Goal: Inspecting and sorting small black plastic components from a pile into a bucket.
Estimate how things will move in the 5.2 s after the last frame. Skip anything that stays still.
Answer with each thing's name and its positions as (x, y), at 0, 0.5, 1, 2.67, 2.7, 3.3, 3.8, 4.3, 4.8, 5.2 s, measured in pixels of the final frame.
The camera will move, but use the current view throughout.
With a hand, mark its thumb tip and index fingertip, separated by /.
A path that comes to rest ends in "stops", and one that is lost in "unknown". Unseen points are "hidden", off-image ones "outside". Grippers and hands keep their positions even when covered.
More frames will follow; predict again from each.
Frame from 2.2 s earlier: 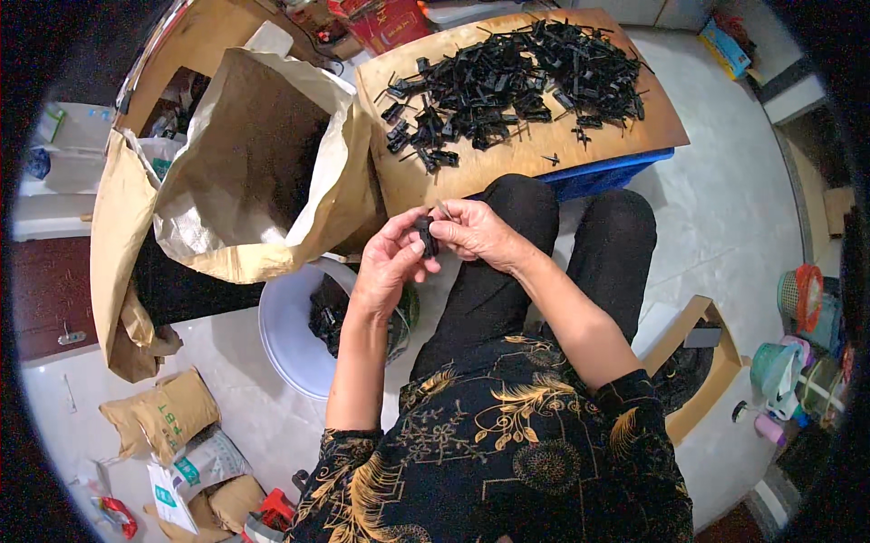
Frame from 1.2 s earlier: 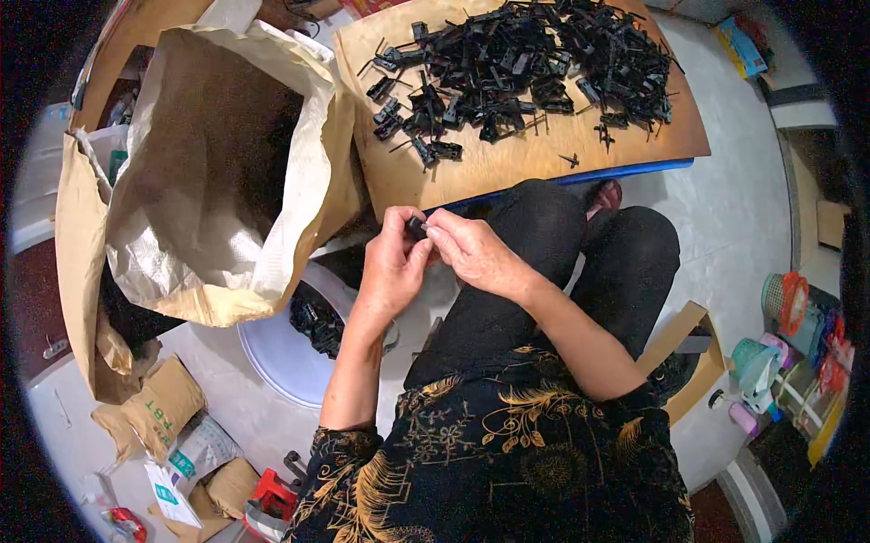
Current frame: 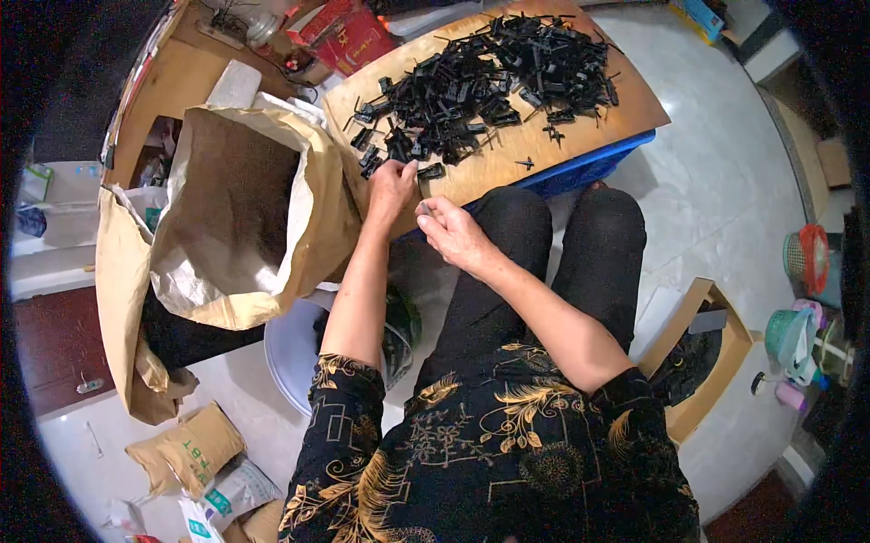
small metal trimming blade: (426, 209) (429, 201) (431, 207) (404, 241) (404, 240) (409, 231) (429, 222) (427, 226) hidden hidden
small black plastic component: (431, 172) (408, 176) (415, 235) (393, 243) (393, 242) (379, 233) (410, 258) (409, 250) (408, 233) (409, 229)
left hand: (415, 161)/(405, 169) (392, 166)/(391, 175) (396, 232)/(391, 239) (409, 253)/(397, 233) (408, 251)/(396, 232) (377, 226)/(373, 207) (402, 247)/(419, 227) (417, 262)/(415, 234) (411, 246)/(409, 228) (408, 243)/(406, 224)
right hand: (419, 217)/(416, 211) (420, 210)/(419, 198) (431, 210)/(427, 225) (411, 246)/(413, 246) (410, 245)/(412, 246) (415, 234)/(410, 234) (421, 239)/(411, 236) (414, 243)/(411, 238) (418, 237)/(409, 228) (414, 237)/(405, 226)

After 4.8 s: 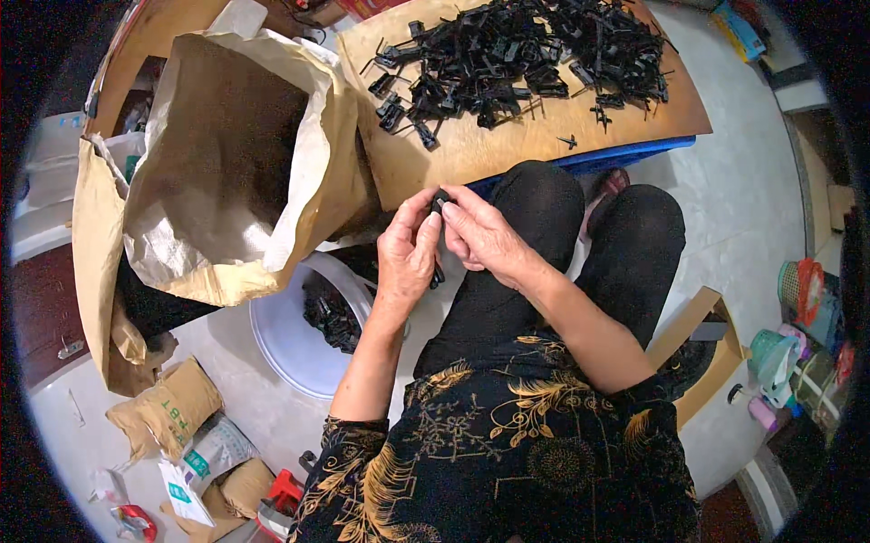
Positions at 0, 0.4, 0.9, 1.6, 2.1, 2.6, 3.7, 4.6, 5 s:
small metal trimming blade: hidden hidden hidden (435, 210) (455, 193) (450, 194) (446, 203) (453, 192) (450, 190)
small black plastic component: (439, 201) (439, 197) (423, 215) hidden hidden hidden hidden hidden hidden
small black plastic component: hidden hidden hidden hidden hidden (388, 115) (435, 218) (443, 210) (441, 196)
left hand: (438, 215)/(435, 193) (433, 211)/(432, 188) (418, 231)/(415, 208) (340, 274)/(332, 260) (413, 144)/(426, 122) (385, 115)/(392, 111) (447, 234)/(429, 203) (448, 226)/(441, 196) (442, 209)/(441, 187)
right hand: (449, 207)/(434, 193) (444, 206)/(430, 190) (425, 217)/(412, 206) (431, 223)/(421, 222) (449, 201)/(439, 206) (442, 201)/(434, 204) (441, 224)/(437, 222) (449, 198)/(447, 212) (454, 196)/(439, 190)

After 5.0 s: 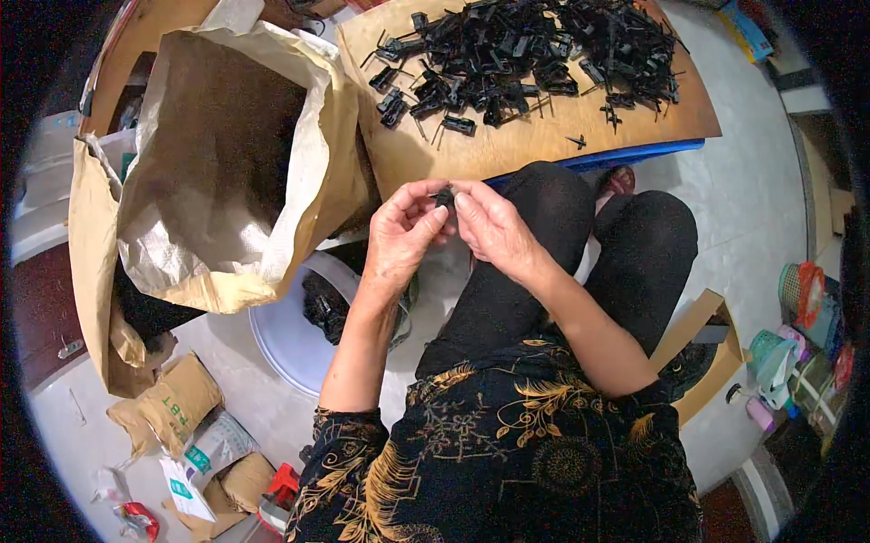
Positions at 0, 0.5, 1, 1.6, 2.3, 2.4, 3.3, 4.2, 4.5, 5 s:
small metal trimming blade: (454, 191) (442, 197) (453, 204) (469, 214) (434, 218) (434, 217) (454, 190) hidden hidden (488, 164)
small black plastic component: (444, 198) (442, 193) (424, 197) (444, 234) (424, 216) (424, 215) hidden hidden hidden hidden
small black plastic component: (459, 125) (459, 125) (459, 125) (459, 125) (459, 125) (459, 125) (459, 125) (425, 129) (452, 180) (459, 189)
left hand: (446, 211)/(445, 188) (442, 210)/(439, 187) (427, 209)/(421, 182) (450, 254)/(445, 212) (437, 231)/(429, 206) (438, 229)/(430, 204) (422, 132)/(416, 129) (412, 141)/(407, 133) (423, 183)/(421, 175) (402, 200)/(398, 181)
right hand: (459, 198)/(443, 191) (447, 202)/(441, 185) (440, 203)/(426, 198) (453, 231)/(453, 234) (444, 221)/(442, 232) (442, 221)/(438, 228) (446, 197)/(445, 188) (454, 183)/(457, 163) (448, 184)/(457, 164) (473, 181)/(471, 171)

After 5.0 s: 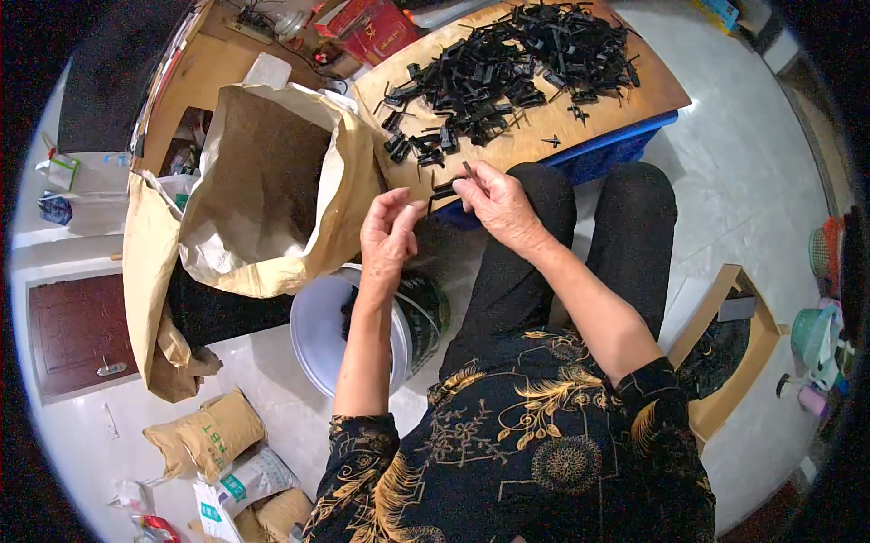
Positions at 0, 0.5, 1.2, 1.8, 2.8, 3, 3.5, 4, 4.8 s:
small metal trimming blade: (469, 170) (450, 197) (443, 202) (437, 206) (446, 206) (454, 203) (438, 220) (430, 225) (440, 220)
small black plastic component: (446, 190) (433, 223) (440, 217) (436, 199) (426, 216) (435, 217) (428, 222) (419, 223) hidden
left hand: (404, 205)/(402, 193) (439, 244)/(427, 201) (442, 226)/(440, 213) (434, 212)/(431, 193) (419, 221)/(421, 198) (438, 230)/(434, 203) (439, 233)/(431, 210) (435, 232)/(425, 216) (387, 255)/(381, 241)
right hand: (458, 184)/(458, 178) (445, 214)/(447, 220) (440, 200)/(439, 216) (440, 206)/(435, 200) (440, 214)/(435, 221) (445, 218)/(446, 227) (444, 224)/(450, 240) (438, 227)/(435, 227) (438, 224)/(439, 225)

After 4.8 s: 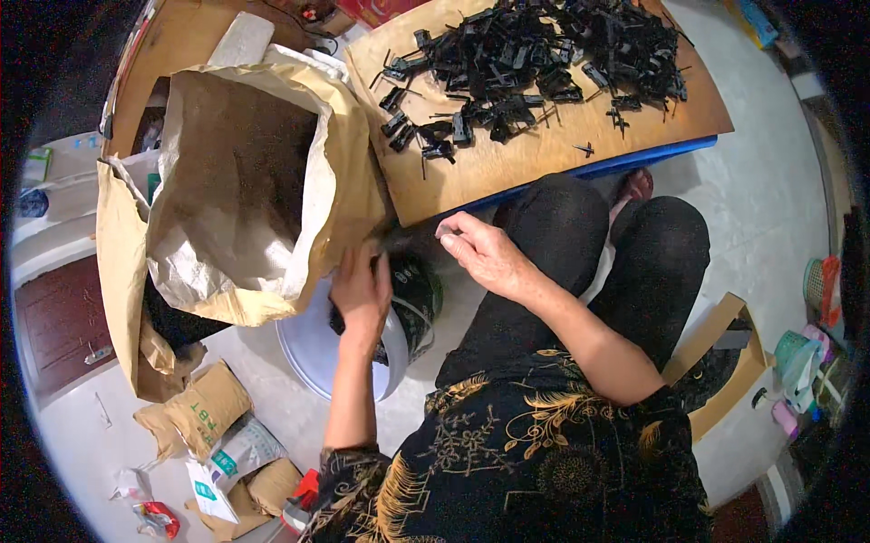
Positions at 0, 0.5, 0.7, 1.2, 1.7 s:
small metal trimming blade: (446, 229) (449, 217) (458, 208) (461, 209) (457, 220)
small black plastic component: hidden hidden (409, 134) (446, 241) (445, 247)
left hand: (380, 260)/(373, 245) (420, 126)/(416, 130) (402, 121)/(401, 128) (443, 241)/(439, 241) (438, 261)/(435, 260)
right hand: (444, 237)/(444, 234) (445, 226)/(445, 225) (452, 217)/(449, 219) (460, 217)/(445, 225) (458, 226)/(457, 244)

